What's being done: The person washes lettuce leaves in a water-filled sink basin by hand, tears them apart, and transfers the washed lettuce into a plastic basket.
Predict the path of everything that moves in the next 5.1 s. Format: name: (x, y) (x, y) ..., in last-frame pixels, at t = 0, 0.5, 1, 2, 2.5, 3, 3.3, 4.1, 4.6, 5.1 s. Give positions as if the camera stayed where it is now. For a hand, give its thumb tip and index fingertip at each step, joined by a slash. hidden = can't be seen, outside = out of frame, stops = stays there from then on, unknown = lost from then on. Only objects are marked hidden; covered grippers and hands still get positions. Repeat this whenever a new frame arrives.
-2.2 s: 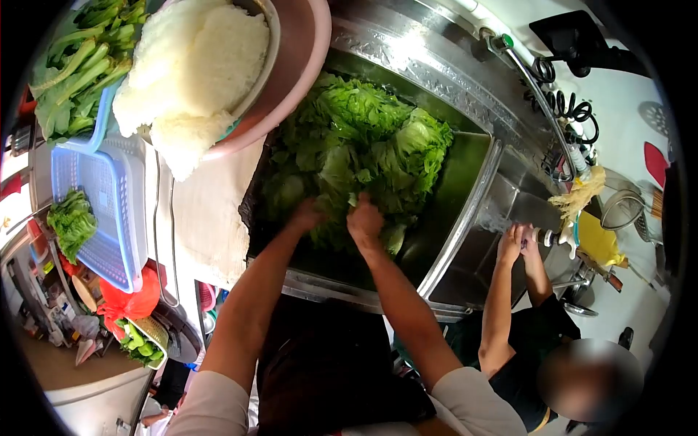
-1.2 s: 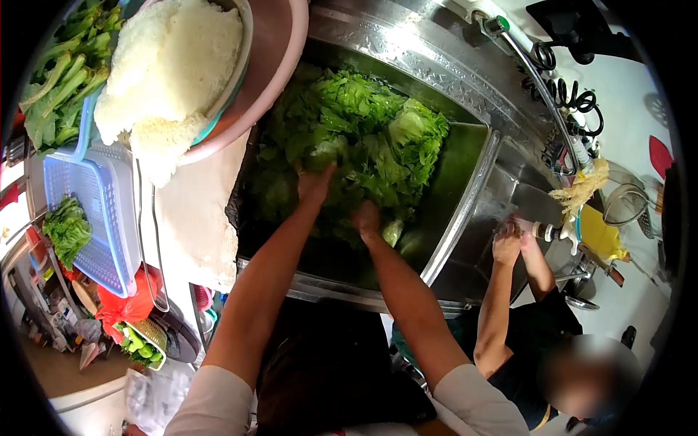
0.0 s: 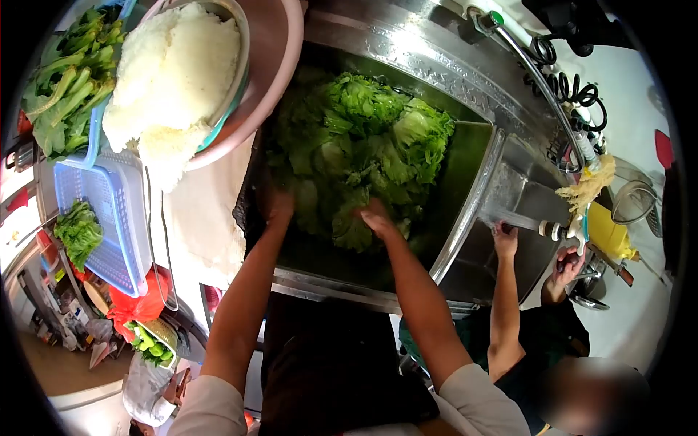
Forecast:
bunch of green lettuce leaves: (351, 221) (356, 221) (362, 212) (349, 221) (344, 220) (361, 218) (379, 222) (390, 243) (351, 217) (363, 219)
left hand: (295, 184)/(275, 170) (294, 186)/(275, 175) (294, 212)/(291, 201) (324, 192)/(316, 185) (319, 180)/(313, 180) (314, 184)/(307, 176) (314, 199)/(308, 179) (383, 216)/(378, 202) (350, 207)/(341, 194) (341, 213)/(329, 198)
right hand: (355, 210)/(361, 202) (365, 210)/(374, 202) (367, 214)/(379, 197) (361, 212)/(376, 199) (357, 205)/(379, 192) (377, 217)/(399, 197) (388, 221)/(406, 197) (399, 248)/(414, 225) (354, 209)/(362, 205) (373, 216)/(384, 209)

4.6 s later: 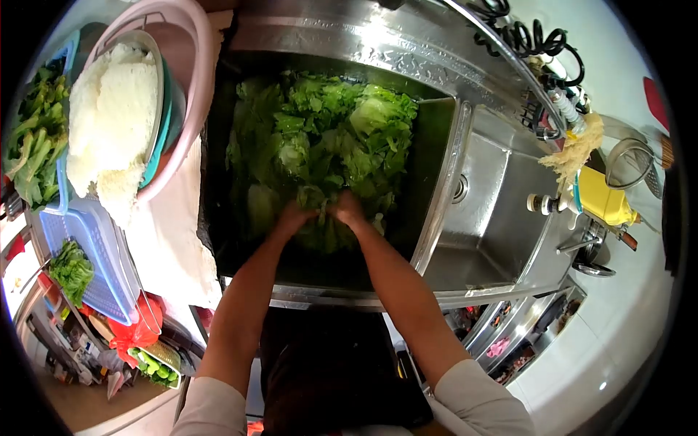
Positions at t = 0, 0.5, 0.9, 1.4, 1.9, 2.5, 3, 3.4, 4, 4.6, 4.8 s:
bunch of green lettuce leaves: (323, 218) (332, 219) (340, 216) (328, 225) (323, 225) (350, 230) (326, 255) (302, 286) (294, 317) (289, 345) (200, 372)
left hand: (318, 208)/(308, 196) (307, 217)/(293, 203) (334, 228)/(319, 209) (293, 202)/(284, 193) (308, 213)/(300, 207) (254, 237)/(246, 220) (195, 241)/(194, 216) (227, 226)/(284, 206) (262, 346)/(248, 252) (291, 368)/(285, 305) (202, 384)/(181, 335)
right hand: (326, 209)/(335, 204) (343, 214)/(354, 205) (341, 210)/(350, 201) (329, 207)/(342, 196) (335, 208)/(342, 200) (359, 246)/(385, 221) (350, 265)/(375, 225) (300, 353)/(295, 279) (305, 338)/(314, 265) (297, 376)/(335, 307) outside/(249, 342)

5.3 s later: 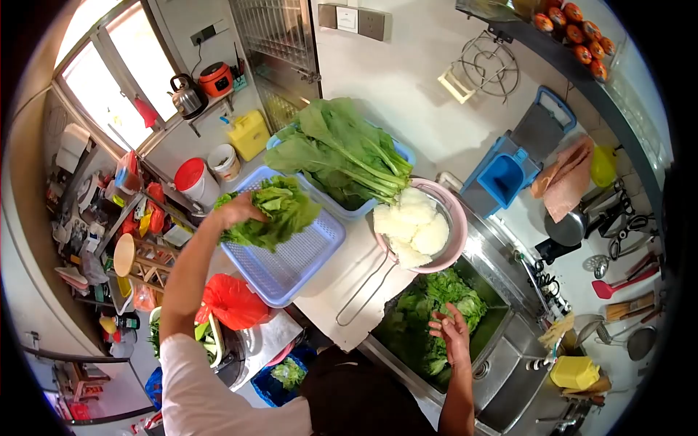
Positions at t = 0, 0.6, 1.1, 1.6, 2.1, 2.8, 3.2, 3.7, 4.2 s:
bunch of green lettuce leaves: (275, 213) (263, 204) (263, 205) (264, 187) (263, 197) stops
bunch of green lettuce leaves: hidden hidden hidden hidden hidden hidden (400, 329) (410, 336) (418, 341)
left hand: (270, 223)/(273, 201) (255, 195)/(273, 187) (261, 192)/(273, 180) (272, 201)/(279, 192) (281, 227)/(287, 216) (414, 342)/(407, 337) (390, 317)/(381, 304) (399, 319)/(396, 317) (385, 315)/(381, 313)
right hand: (446, 320)/(448, 305) (433, 343)/(440, 334) (421, 346)/(427, 335) (421, 345)/(427, 335) (429, 352)/(433, 345) (441, 333)/(439, 334) (407, 323)/(407, 322) (427, 333)/(423, 329) (432, 338)/(439, 336)

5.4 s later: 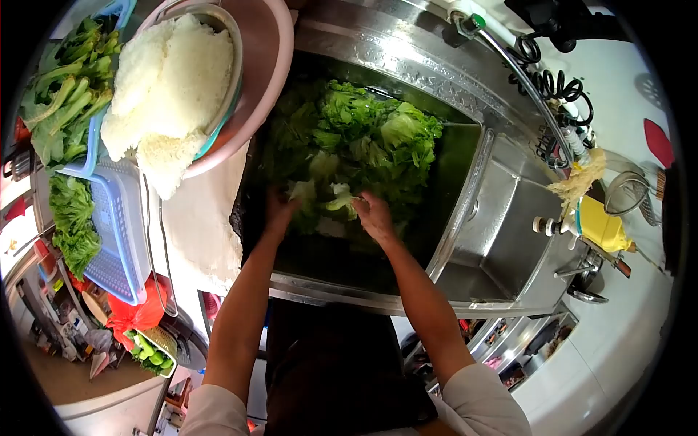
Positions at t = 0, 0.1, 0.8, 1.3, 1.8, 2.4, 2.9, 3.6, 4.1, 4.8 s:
bunch of green lettuce leaves: (325, 205) (325, 207) (331, 227) (331, 212) (332, 218) (339, 230) (318, 222) (305, 206) (317, 201) (317, 210)
left hand: (298, 196)/(291, 189) (304, 202)/(295, 193) (323, 211)/(308, 191) (324, 212)/(319, 198) (322, 216)/(317, 191) (312, 209)/(312, 201) (323, 207)/(321, 200) (300, 201)/(289, 189) (299, 204)/(293, 194) (313, 207)/(310, 196)
right hand: (350, 202)/(354, 192) (349, 205)/(354, 196) (327, 198)/(334, 201) (336, 202)/(341, 197) (336, 218)/(334, 200) (322, 214)/(317, 202) (321, 206)/(319, 201) (326, 158)/(329, 155) (349, 177)/(356, 171) (329, 207)/(326, 195)

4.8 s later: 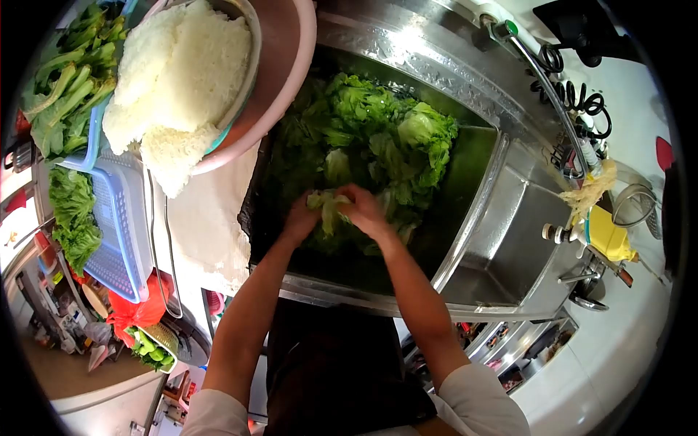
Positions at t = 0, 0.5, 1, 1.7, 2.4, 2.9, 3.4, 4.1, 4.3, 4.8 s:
right hand: (340, 207)/(338, 194) (361, 176)/(364, 170) (401, 147)/(405, 142) (335, 213)/(336, 196) (421, 155)/(431, 144) (428, 173)/(447, 169) (414, 178)/(433, 167) (429, 202)/(450, 197) (419, 181)/(436, 174) (423, 197)/(429, 192)

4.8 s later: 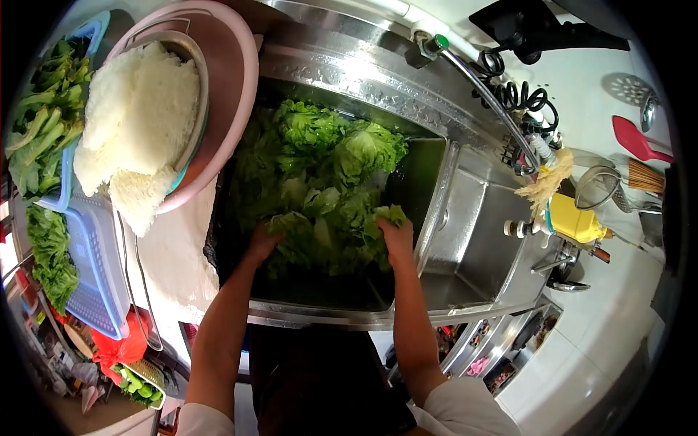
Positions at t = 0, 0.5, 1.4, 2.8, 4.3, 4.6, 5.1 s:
bunch of green lettuce leaves: (294, 235) (295, 235) (295, 235) (317, 216) (337, 235) (343, 283) (307, 297)
left hand: (285, 233)/(276, 218) (284, 234)/(273, 217) (285, 232)/(277, 220) (274, 227)/(262, 210) (280, 248)/(269, 226) (282, 274)/(263, 249) (289, 257)/(290, 221)
right hand: (378, 213)/(384, 207) (372, 203)/(382, 193) (356, 202)/(365, 190) (368, 207)/(378, 187) (384, 221)/(399, 206) (386, 279)/(404, 250) (315, 322)/(326, 277)

